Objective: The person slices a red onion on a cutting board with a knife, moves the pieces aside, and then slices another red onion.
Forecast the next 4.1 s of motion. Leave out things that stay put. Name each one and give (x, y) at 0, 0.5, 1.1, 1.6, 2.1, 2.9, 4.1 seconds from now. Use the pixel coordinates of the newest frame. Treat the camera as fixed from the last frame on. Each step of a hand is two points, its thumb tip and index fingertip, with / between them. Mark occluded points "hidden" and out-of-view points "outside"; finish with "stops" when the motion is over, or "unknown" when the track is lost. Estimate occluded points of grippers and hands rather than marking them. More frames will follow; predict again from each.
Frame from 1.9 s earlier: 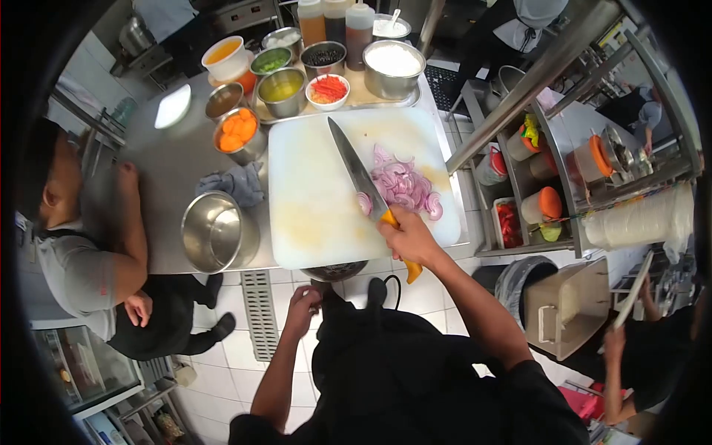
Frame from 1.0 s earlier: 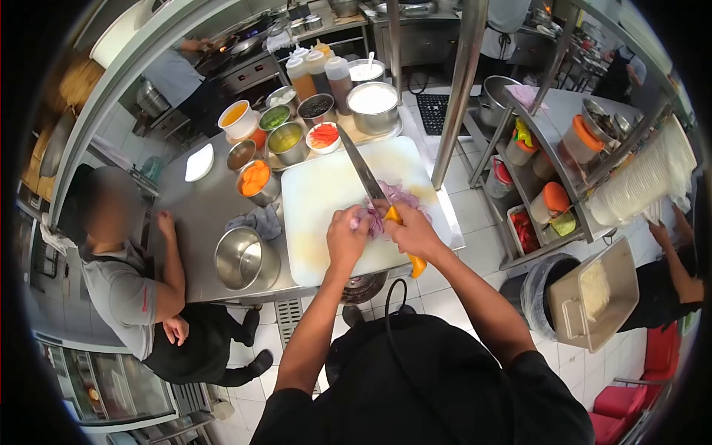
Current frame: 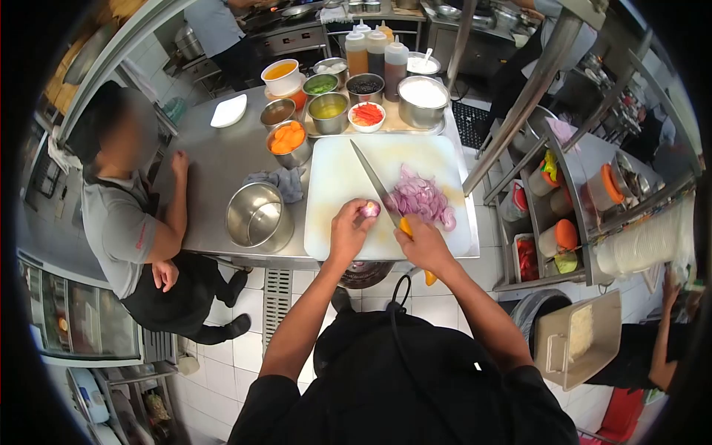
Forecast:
chef's knife with yellow-orange handle: (393, 210) (379, 210) (373, 214) (386, 207) (415, 204) (397, 218) (388, 211)
peeled red onion piece: (370, 209) (373, 208) (369, 210) (343, 202) (337, 203) stops
red onion half: hidden hidden hidden hidden (384, 201) (378, 217) (378, 216)
left hand: (374, 220)/(365, 203) (368, 213)/(363, 206) (367, 214)/(362, 208) (346, 211)/(344, 197) (386, 204)/(381, 192) (379, 220)/(374, 211) (372, 216)/(372, 212)
right hand: (398, 232)/(406, 226) (388, 231)/(397, 223) (383, 237)/(391, 227) (390, 230)/(401, 229) (417, 228)/(424, 228) (400, 235)/(410, 229) (389, 226)/(400, 222)

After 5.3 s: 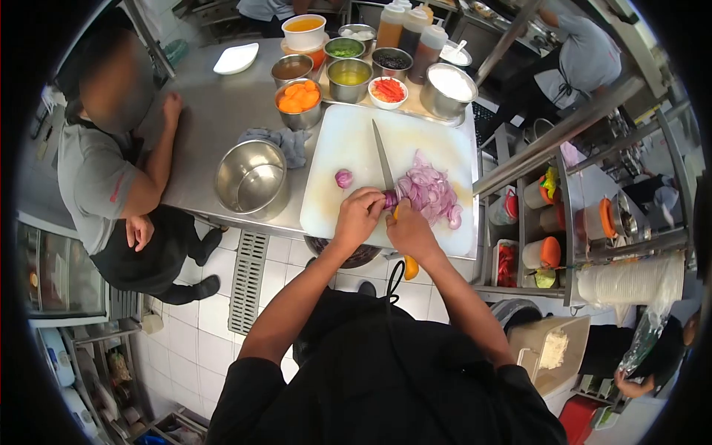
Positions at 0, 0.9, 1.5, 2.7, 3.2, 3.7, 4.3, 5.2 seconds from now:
chef's knife with yellow-orange handle: (392, 196) (405, 206) (396, 198) (399, 206) (401, 209) (392, 199) (400, 212) (401, 210)
right hand: (389, 218)/(400, 213) (402, 226)/(413, 220) (396, 217)/(407, 211) (397, 224)/(408, 219) (399, 227)/(411, 223) (391, 223)/(403, 217) (398, 232)/(409, 227) (400, 228)/(410, 226)

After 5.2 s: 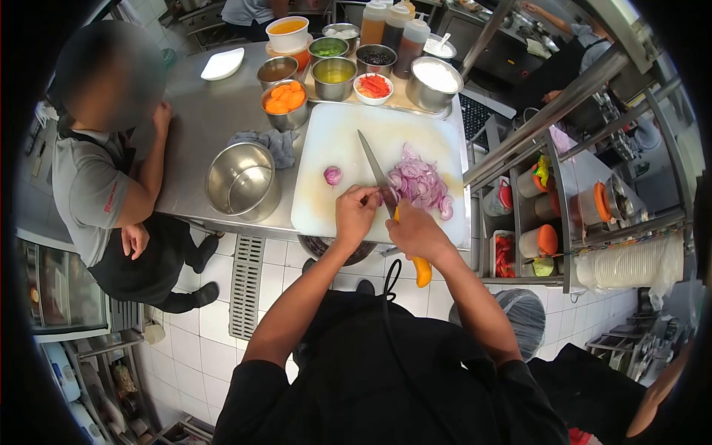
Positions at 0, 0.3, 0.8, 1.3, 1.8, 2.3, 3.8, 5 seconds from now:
chef's knife with yellow-orange handle: (390, 204) (388, 200) (393, 184) (392, 198) (391, 194) (382, 187) (379, 185) (388, 187)
peeled red onion piece: (333, 175) (333, 175) (333, 175) (341, 178) (372, 189) (372, 189) (370, 189) (361, 193)
left hand: (374, 195)/(377, 190) (374, 195)/(377, 191) (379, 196)/(379, 191) (341, 182)/(343, 173) (366, 189)/(369, 181) (366, 189)/(367, 183) (364, 189)/(365, 184) (360, 189)/(360, 188)
right hand: (390, 221)/(401, 219) (388, 221)/(398, 216) (391, 207)/(404, 201) (391, 219)/(400, 216) (389, 213)/(401, 207) (381, 203)/(391, 197) (381, 205)/(389, 198) (391, 219)/(396, 204)

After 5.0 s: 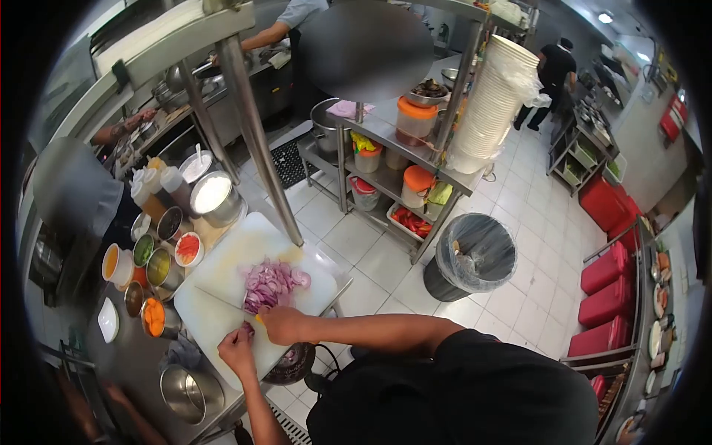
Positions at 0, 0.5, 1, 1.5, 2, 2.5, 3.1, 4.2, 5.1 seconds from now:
left hand: (242, 329)/(243, 328) (243, 329)/(245, 326) (246, 327)/(246, 324) (246, 327)/(249, 325) (247, 327)/(249, 325) (245, 326)/(248, 325) (246, 327)/(249, 325) (245, 339)/(243, 336) (298, 345)/(291, 343)

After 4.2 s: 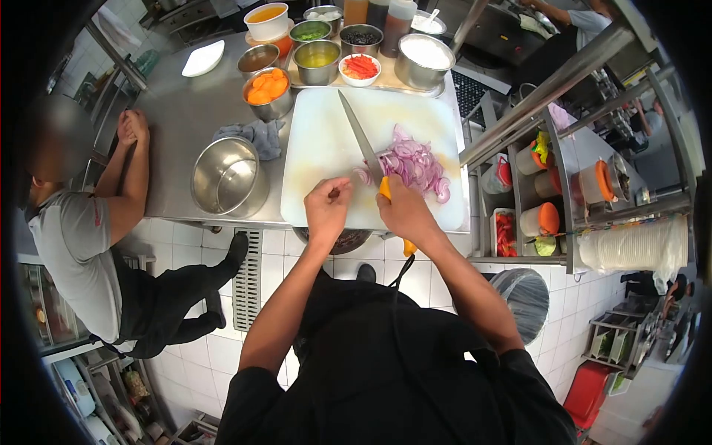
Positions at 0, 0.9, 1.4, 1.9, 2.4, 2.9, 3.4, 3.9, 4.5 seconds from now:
chef's knife with yellow-orange handle: (376, 170) (366, 179) (379, 178) (379, 180) (378, 179) (368, 180) (354, 180) stops
peeled red onion: hidden hidden hidden (303, 236) (343, 179) stops
left hand: (349, 187)/(348, 182) (348, 226)/(344, 218) (331, 242)/(327, 232) (307, 244)/(296, 223) (337, 185)/(341, 167) (339, 181)/(337, 167) (341, 182)/(338, 168) (339, 182)/(337, 167) (345, 187)/(340, 167)
right hand: (380, 196)/(391, 186) (372, 206)/(381, 200) (382, 203)/(392, 193) (381, 205)/(389, 195) (379, 206)/(389, 195) (366, 206)/(382, 198) (356, 208)/(372, 200) (354, 207)/(371, 199) (347, 202)/(365, 194)

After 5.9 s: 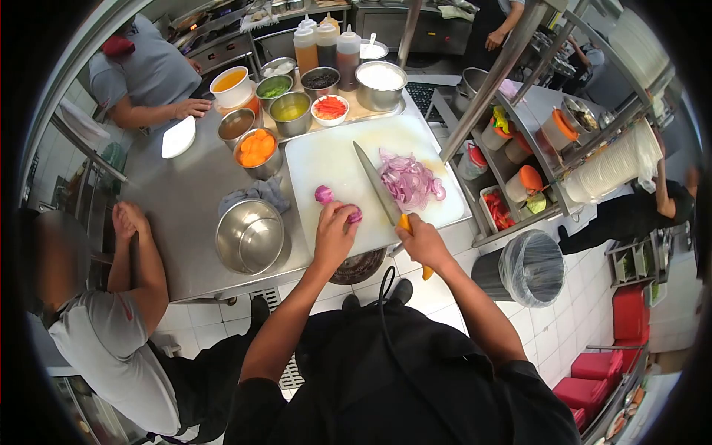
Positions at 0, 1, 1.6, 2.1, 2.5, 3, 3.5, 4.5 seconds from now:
chef's knife with yellow-orange handle: (393, 209) (383, 201) (382, 197) (374, 200) stops
peeled red onion: (354, 215) (365, 203) (366, 202) (368, 202) (366, 203) (367, 203) (366, 203) (361, 205)
left hand: (357, 224)/(354, 209) (365, 211)/(361, 199) (363, 204)/(362, 198) (362, 204)/(360, 199) (361, 201)/(358, 196) (361, 201)/(359, 197) (361, 204)/(359, 200) (356, 204)/(355, 202)
right hand: (398, 230)/(407, 229) (383, 217)/(393, 215) (383, 217)/(393, 209) (382, 222)/(387, 217) (379, 217)/(389, 209) (381, 214)/(392, 209) (381, 218)/(393, 213) (383, 225)/(389, 221)

